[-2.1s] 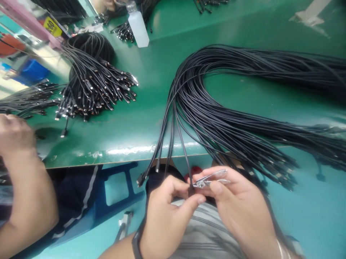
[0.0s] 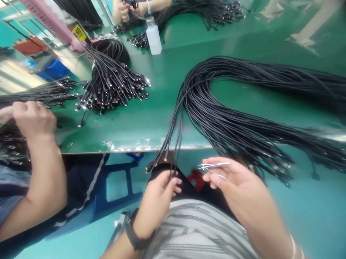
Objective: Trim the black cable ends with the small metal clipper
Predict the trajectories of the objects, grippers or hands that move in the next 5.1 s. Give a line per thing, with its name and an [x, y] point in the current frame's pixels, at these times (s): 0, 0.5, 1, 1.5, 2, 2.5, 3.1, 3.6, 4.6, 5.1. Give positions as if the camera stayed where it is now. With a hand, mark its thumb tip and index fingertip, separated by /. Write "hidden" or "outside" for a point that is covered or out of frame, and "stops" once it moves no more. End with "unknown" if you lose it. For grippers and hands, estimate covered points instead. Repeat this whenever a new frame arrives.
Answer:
small metal clipper: [212, 168] [207, 169] [207, 166] [208, 168] [208, 166] [245, 171] [207, 175] [210, 174] [213, 179] [210, 179]
black cable: [179, 147] [187, 148] [189, 147] [190, 147] [192, 148] hidden hidden hidden hidden hidden
black cable: [175, 149] [185, 149] [186, 148] [179, 149] [182, 149] [187, 154] [190, 152] [194, 153] [188, 154] [198, 152]
left hand: [178, 178]/[180, 176] [193, 177]/[200, 181] [194, 176]/[201, 179] [202, 182]/[186, 186] [204, 184]/[190, 188] [195, 194]/[200, 198] [202, 190]/[205, 196] [204, 191]/[206, 203] [209, 196]/[191, 200] [218, 206]/[206, 206]
right hand: [208, 172]/[206, 162] [205, 165]/[203, 162] [204, 161]/[202, 161] [207, 165]/[206, 164] [206, 166]/[205, 162] [234, 173]/[232, 164] [202, 172]/[203, 171] [204, 170]/[204, 171] [207, 176]/[208, 175] [206, 181]/[204, 177]

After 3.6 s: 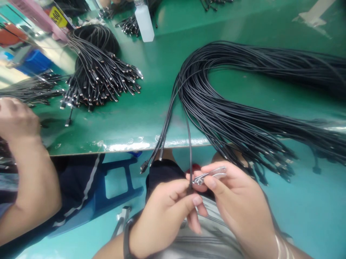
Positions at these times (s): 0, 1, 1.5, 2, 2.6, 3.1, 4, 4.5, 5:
small metal clipper: [208, 176] [210, 184] [208, 182] [235, 164] [196, 146] [193, 145] [197, 143] [195, 147] [196, 147]
black cable: [190, 151] [184, 151] [195, 150] [191, 140] stops
small bunch of black cables: [162, 139] [162, 139] [162, 139] [163, 136] [173, 134] stops
left hand: [202, 193]/[204, 206] [207, 198]/[187, 203] [216, 209]/[203, 208] [162, 150]/[167, 156] [186, 156]/[188, 155] [190, 157]/[190, 154] [186, 157]/[191, 163] [194, 157]/[182, 162] [195, 159]/[182, 164]
right hand: [201, 172]/[201, 173] [204, 180]/[206, 180] [203, 185]/[201, 180] [226, 163]/[228, 158] [195, 141]/[196, 140] [189, 143]/[191, 142] [193, 140]/[194, 140] [189, 145]/[189, 145] [191, 142]/[192, 143]

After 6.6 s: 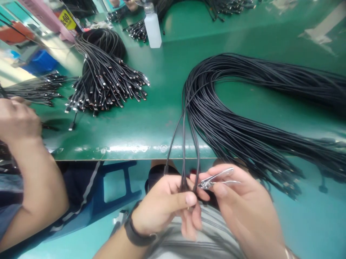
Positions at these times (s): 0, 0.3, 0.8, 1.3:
left hand: [199, 196]/[204, 203] [209, 195]/[193, 191] [209, 191]/[195, 191] [207, 189]/[194, 190]
right hand: [211, 182]/[213, 175] [208, 183]/[207, 180] [208, 178]/[208, 178] [208, 180]/[209, 178]

